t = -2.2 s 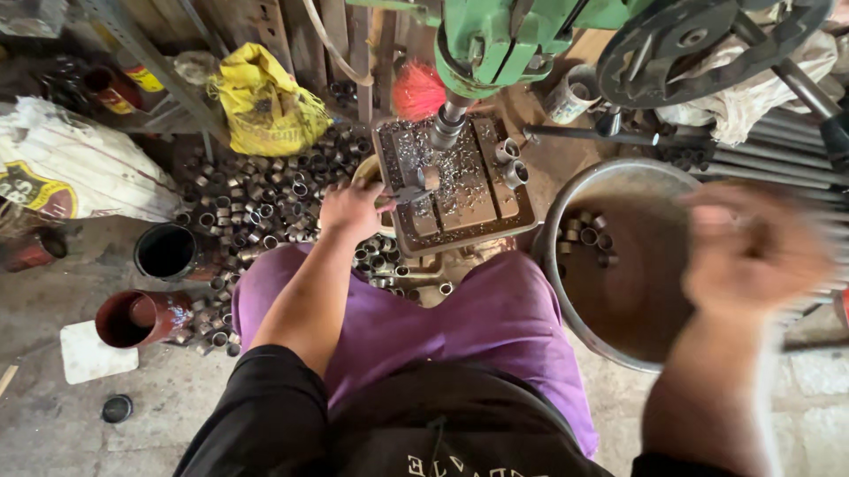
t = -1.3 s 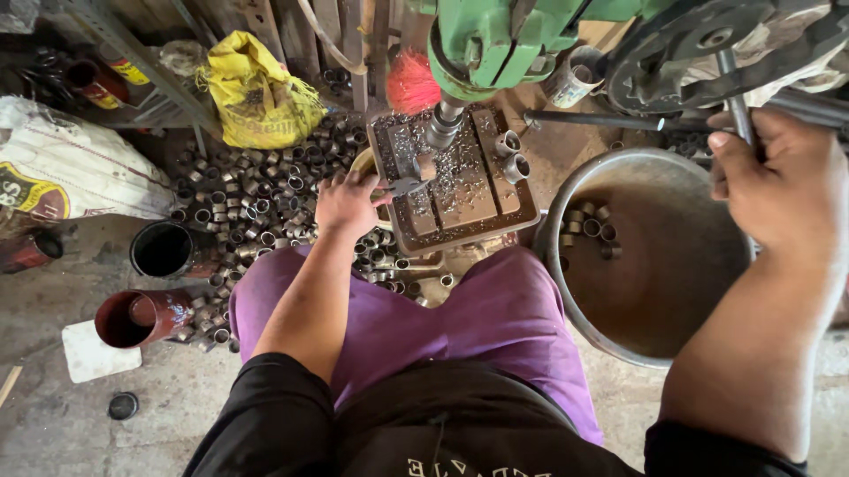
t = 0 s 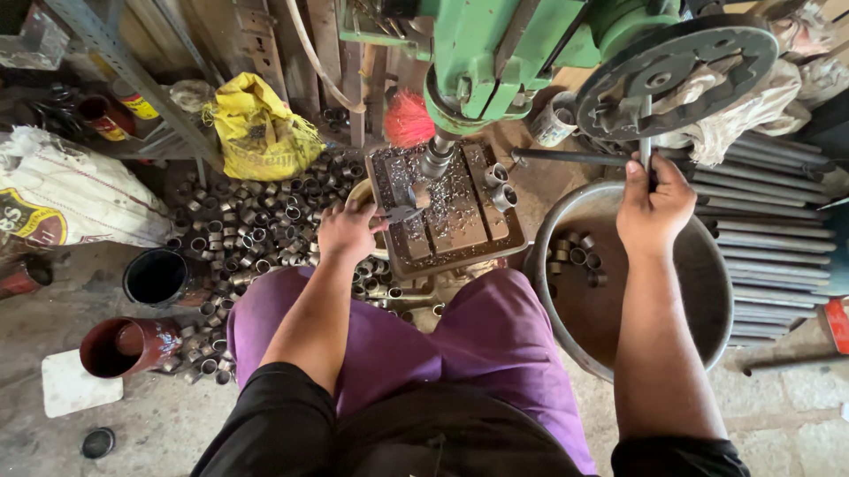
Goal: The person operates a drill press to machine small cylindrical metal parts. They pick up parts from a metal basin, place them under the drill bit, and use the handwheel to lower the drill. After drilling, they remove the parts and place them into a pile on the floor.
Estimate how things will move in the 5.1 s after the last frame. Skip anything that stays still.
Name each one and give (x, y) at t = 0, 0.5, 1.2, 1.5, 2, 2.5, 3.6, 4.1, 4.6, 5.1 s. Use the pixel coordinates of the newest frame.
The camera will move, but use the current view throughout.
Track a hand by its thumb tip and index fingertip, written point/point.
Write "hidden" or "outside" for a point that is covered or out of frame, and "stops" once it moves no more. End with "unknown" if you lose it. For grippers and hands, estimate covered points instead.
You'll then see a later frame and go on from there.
black drill press handwheel with spoke handles: (659, 80) (662, 82) (667, 82) (669, 87) (658, 92) (641, 83) (660, 77) (643, 78) (659, 71) (659, 71)
red-handled pliers: (397, 213) (399, 214) (399, 212) (397, 212) (396, 215) (394, 213) (399, 213) (386, 212) (326, 222) (315, 226)
short cylindrical metal sleeve: (421, 196) (421, 196) (421, 193) (419, 193) (419, 198) (417, 195) (422, 195) (408, 193) (346, 206) hidden
left hand: (386, 222)/(372, 212) (388, 222)/(374, 210) (388, 218)/(373, 209) (386, 221)/(371, 210) (384, 225)/(370, 212) (382, 221)/(368, 214) (385, 220)/(370, 212) (356, 225)/(358, 209) (308, 244)/(299, 236) (305, 243)/(296, 232)
right hand: (634, 163)/(637, 157) (629, 159)/(628, 158) (635, 122)/(610, 131) (705, 15)/(686, 1) (662, 153)/(656, 124) (651, 161)/(651, 161) (689, 178)/(748, 158) (756, 220)/outside (571, 250)/(574, 244) (541, 272)/(540, 260)

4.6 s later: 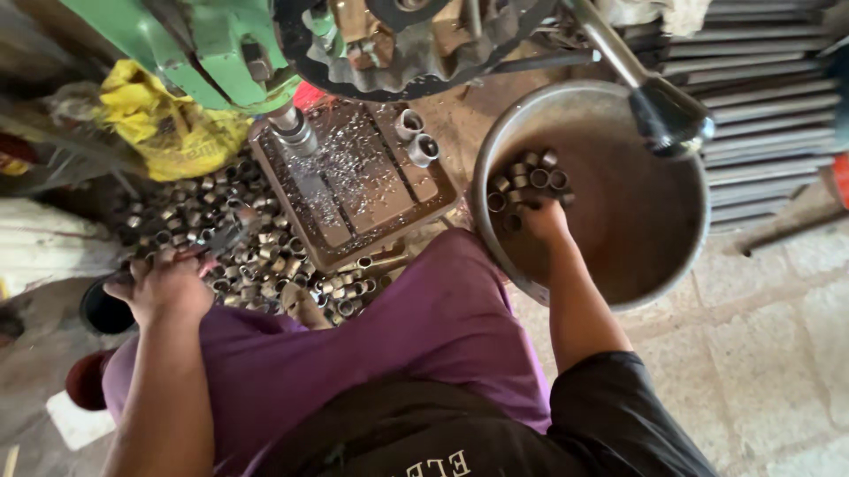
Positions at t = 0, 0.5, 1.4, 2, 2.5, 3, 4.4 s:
black drill press handwheel with spoke handles: (411, 5) (411, 5) (411, 5) (411, 5) (411, 5) (411, 5) (452, 36)
red-handled pliers: (224, 238) (211, 247) (252, 235) (343, 273) (359, 304) (312, 239) (293, 215)
short cylindrical metal sleeve: hidden hidden hidden (458, 269) (392, 301) (331, 218) (314, 190)
left hand: (207, 270)/(198, 261) (201, 271)/(191, 258) (233, 278)/(235, 259) (314, 295)/(313, 290) (313, 325)/(327, 307) (293, 255)/(278, 247) (280, 229)/(265, 220)
right hand: (514, 205)/(519, 196) (492, 231)/(491, 216) (510, 214)/(510, 211) (476, 253)/(433, 221) (385, 296)/(346, 258) (475, 201)/(481, 189) (536, 138)/(535, 143)

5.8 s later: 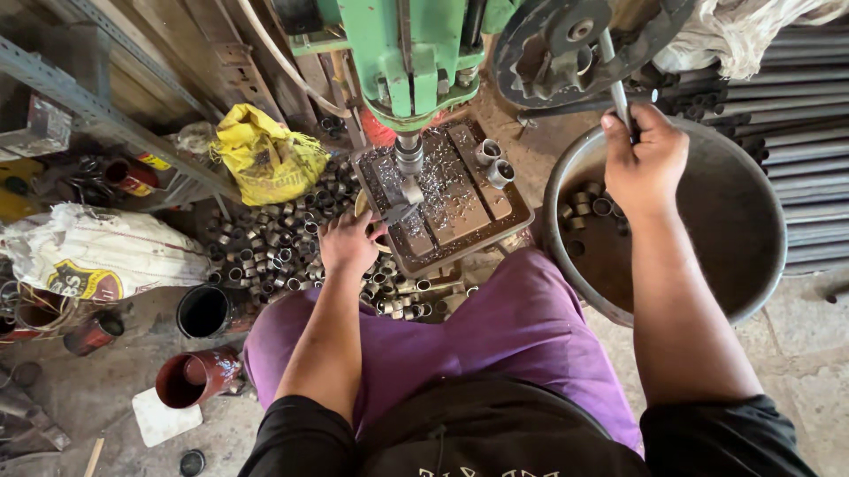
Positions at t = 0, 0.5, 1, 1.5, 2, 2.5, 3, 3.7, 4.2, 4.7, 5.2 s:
black drill press handwheel with spoke handles: (581, 30) (580, 29) (578, 31) (578, 31) (578, 28) (604, 38) (593, 39) (587, 33) (611, 25) (608, 16) (608, 16)
red-handled pliers: (394, 213) (394, 215) (394, 215) (393, 215) (392, 214) (399, 216) (399, 215) (398, 215) (404, 212) (403, 210) (353, 226)
short cylindrical metal sleeve: (413, 193) (412, 193) (412, 194) (411, 194) (410, 192) (416, 196) (416, 194) (416, 195) (422, 191) (420, 191) (365, 202)
left hand: (385, 226)/(372, 216) (383, 226)/(372, 213) (383, 228)/(372, 217) (383, 228)/(371, 215) (383, 226)/(370, 215) (389, 229)/(375, 220) (390, 227)/(373, 217) (388, 228)/(370, 216) (391, 227)/(379, 217) (389, 225)/(378, 212) (337, 258)/(330, 253)
right hand: (610, 116)/(614, 120) (601, 114)/(603, 115) (594, 112)/(597, 112) (592, 110)/(594, 111) (589, 109)/(588, 111) outside outside (638, 109)/(627, 91) (595, 117)/(600, 117) (707, 136)/outside (646, 174)/(643, 173)

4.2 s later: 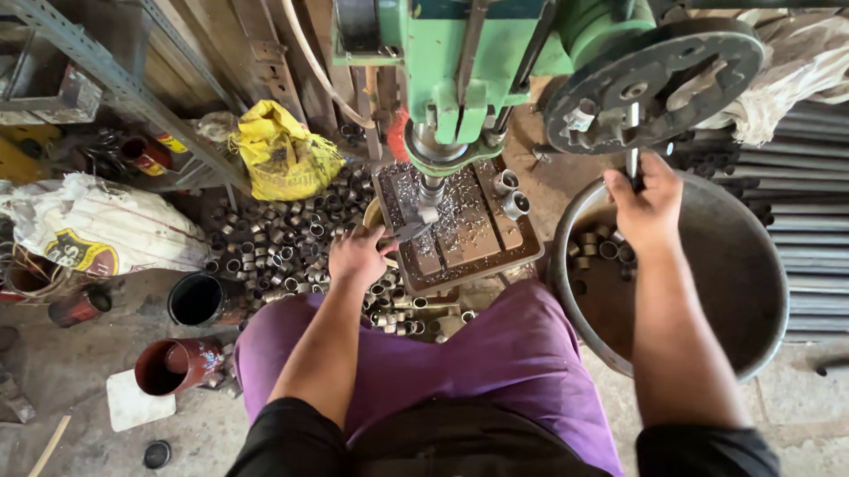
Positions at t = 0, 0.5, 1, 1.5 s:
red-handled pliers: (409, 232) (408, 230) (356, 238) (308, 243)
short cylindrical metal sleeve: (428, 213) (427, 213) (372, 217) hidden
left hand: (394, 245)/(383, 233) (391, 242)/(383, 228) (336, 268)/(329, 262) (307, 258)/(280, 257)
right hand: (608, 170)/(612, 170) (715, 208)/outside (646, 228)/(643, 226) (595, 233)/(583, 235)

